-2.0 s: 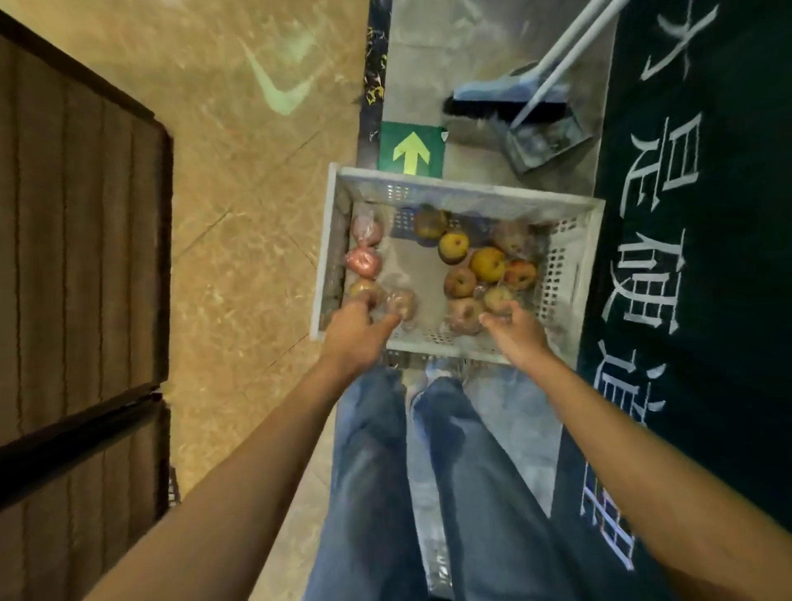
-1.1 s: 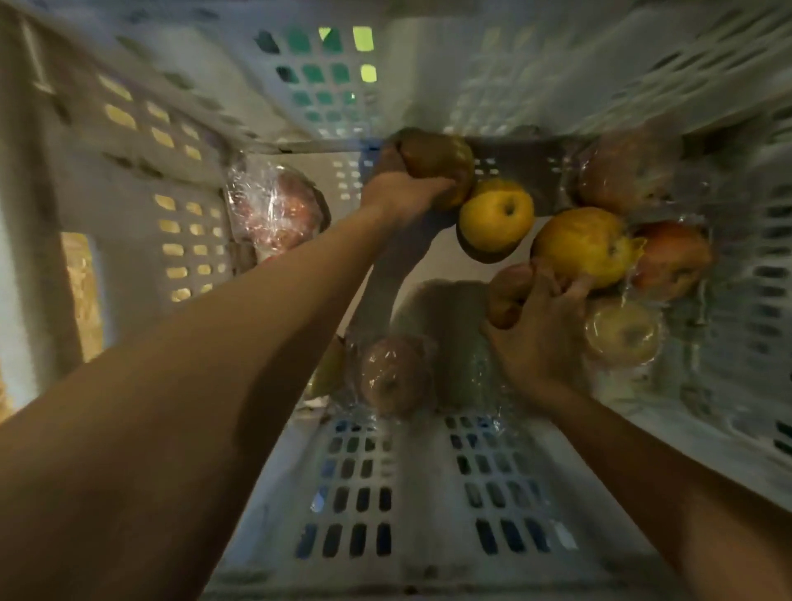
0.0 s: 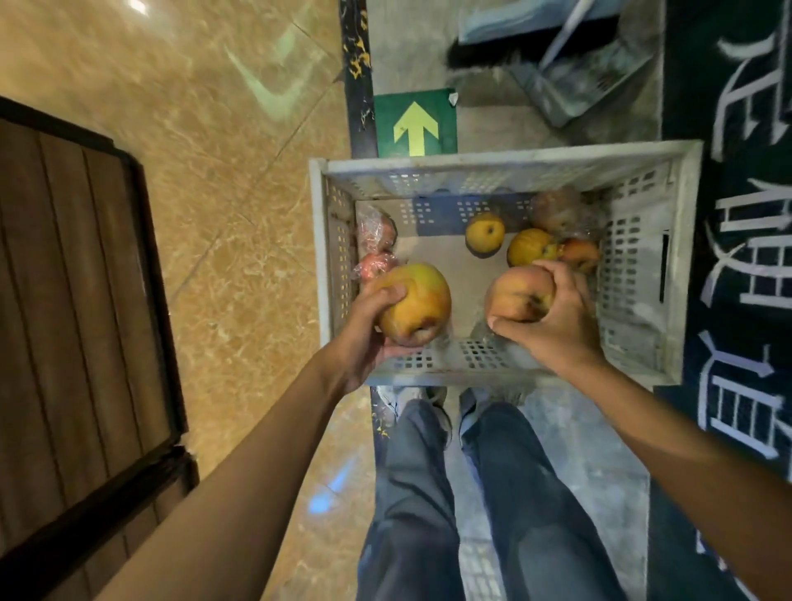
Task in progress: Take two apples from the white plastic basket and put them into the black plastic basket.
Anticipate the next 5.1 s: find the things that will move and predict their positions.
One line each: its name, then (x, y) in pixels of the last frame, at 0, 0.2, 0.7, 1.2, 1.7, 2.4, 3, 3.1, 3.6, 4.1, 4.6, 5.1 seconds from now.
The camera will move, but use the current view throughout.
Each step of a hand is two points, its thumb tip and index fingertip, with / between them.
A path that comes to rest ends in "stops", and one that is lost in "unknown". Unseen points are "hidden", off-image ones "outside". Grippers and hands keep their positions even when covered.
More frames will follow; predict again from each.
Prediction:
orange-yellow mottled apple: (413, 304) (400, 308) (436, 361) (460, 443) (457, 435) (445, 437) (414, 414) (415, 411) (418, 393) (390, 396) (346, 415) (296, 482)
pinkish blemished apple: (521, 297) (515, 296) (531, 314) (551, 338) (564, 356) (556, 361) (543, 331) (546, 332) (562, 298) (542, 305) (518, 363) (508, 370)
left hand: (409, 289)/(408, 276) (404, 284)/(395, 268) (467, 344)/(424, 287) (483, 393)/(424, 316) (394, 330)/(466, 346) (384, 332)/(462, 347) (348, 322)/(433, 340) (350, 320)/(434, 338) (359, 303)/(437, 322) (347, 307)/(424, 330) (321, 325)/(394, 330) (309, 339)/(380, 367)
right hand: (491, 321)/(529, 263) (483, 323)/(524, 257) (488, 343)/(540, 270) (507, 368)/(564, 286) (521, 387)/(576, 305) (509, 408)/(573, 311) (496, 378)/(557, 275) (501, 381)/(554, 266) (597, 267)/(561, 297) (577, 268)/(532, 303) (494, 392)/(549, 326) (455, 416)/(541, 300)

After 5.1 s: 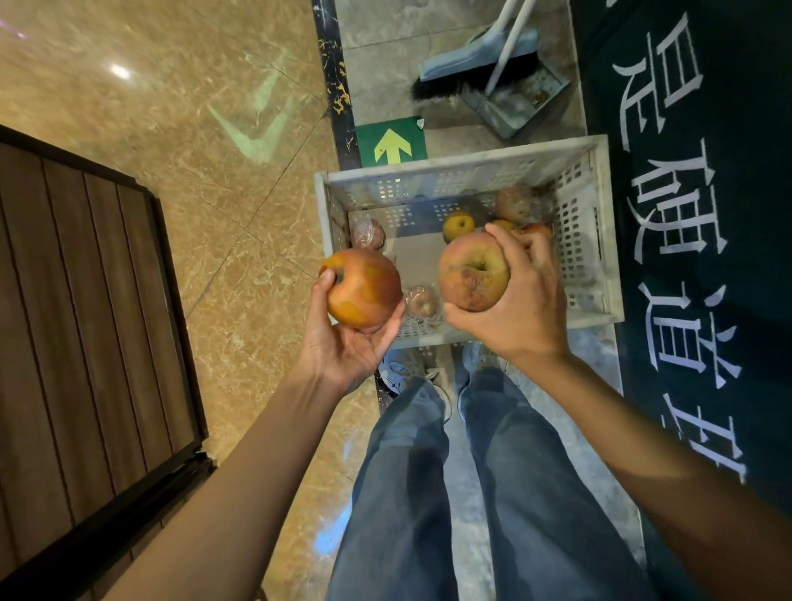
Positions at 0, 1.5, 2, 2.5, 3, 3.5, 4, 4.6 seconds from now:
orange-yellow mottled apple: (361, 288) (626, 587) outside outside outside outside outside outside
pinkish blemished apple: (474, 270) outside outside outside outside outside outside outside
left hand: (343, 263)/(389, 290) outside outside outside outside outside outside outside
right hand: (443, 304)/(488, 222) outside outside outside outside outside outside outside

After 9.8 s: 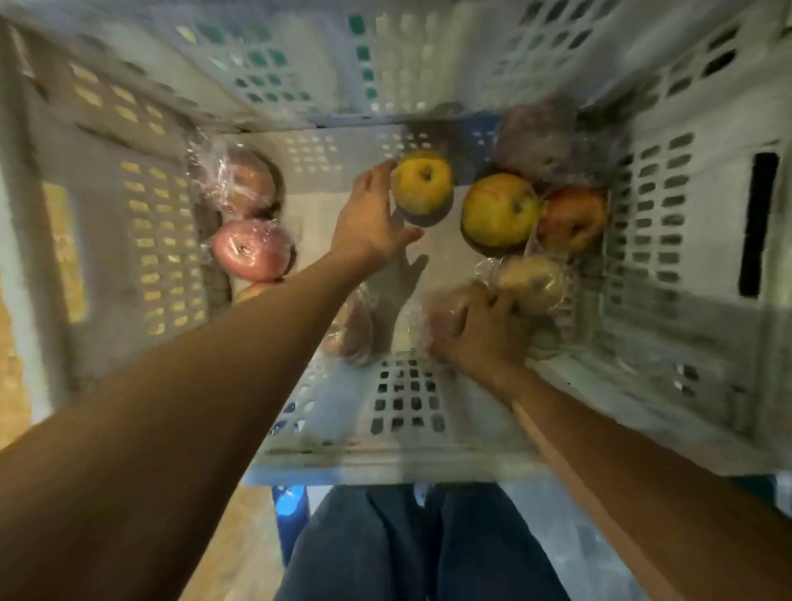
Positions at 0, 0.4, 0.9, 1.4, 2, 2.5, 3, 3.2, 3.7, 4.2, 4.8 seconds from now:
small yellow apple: (422, 185) (426, 180) (367, 231) (63, 448) hidden hidden hidden hidden hidden hidden hidden
plastic-wrapped pink apple: (453, 317) (447, 311) (478, 308) (557, 494) hidden hidden hidden hidden hidden hidden hidden
left hand: (423, 230)/(392, 164) (441, 212)/(412, 146) (397, 268)/(355, 202) outside/(110, 417) unknown
right hand: (425, 334)/(472, 288) (429, 338)/(466, 281) (426, 324)/(504, 268) (435, 511)/(636, 263) unknown

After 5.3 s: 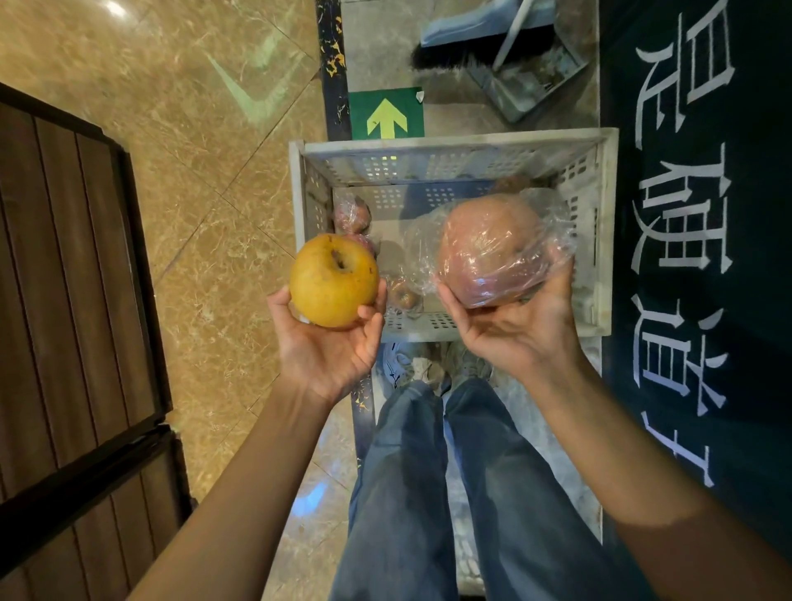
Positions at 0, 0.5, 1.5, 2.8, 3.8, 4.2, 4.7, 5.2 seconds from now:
small yellow apple: (334, 280) (369, 260) (374, 272) (395, 261) (420, 310) (395, 329) (357, 310) (347, 310)
plastic-wrapped pink apple: (493, 249) (429, 236) (394, 245) (406, 253) stops
large yellow apple: (491, 226) (491, 226) (491, 226) (479, 242) (540, 312) (538, 317) (524, 290) (501, 311)
left hand: (297, 275)/(386, 275) (387, 264)/(356, 248) (391, 279)/(364, 260) (416, 260)/(384, 248) (432, 346)/(400, 277) (429, 368)/(359, 297) (347, 306)/(356, 305) (328, 303)/(362, 312)
right hand: (542, 230)/(462, 260) (423, 245)/(451, 225) (382, 261)/(401, 224) (457, 257)/(494, 228) (590, 330)/(535, 282) (595, 339)/(522, 283) (589, 266)/(450, 302) (572, 285)/(488, 284)

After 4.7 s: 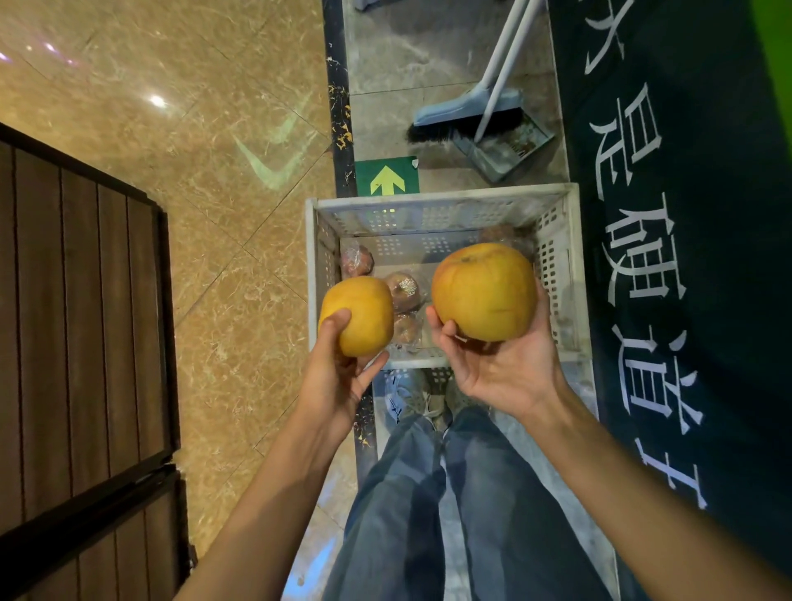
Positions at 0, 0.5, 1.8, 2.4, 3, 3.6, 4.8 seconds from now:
small yellow apple: (358, 316) (350, 318) (327, 302) (342, 309) (365, 295) (350, 295) outside
large yellow apple: (484, 291) (466, 306) (503, 279) (624, 273) (717, 258) (655, 485) outside
left hand: (349, 311)/(357, 313) (335, 308)/(363, 323) (302, 287)/(355, 312) (308, 291)/(376, 323) (347, 259)/(402, 320) (363, 257)/(354, 316) outside
right hand: (527, 270)/(430, 305) (506, 275)/(459, 292) (543, 248)/(477, 279) (782, 255)/(525, 266) outside/(626, 249) outside/(590, 431) outside

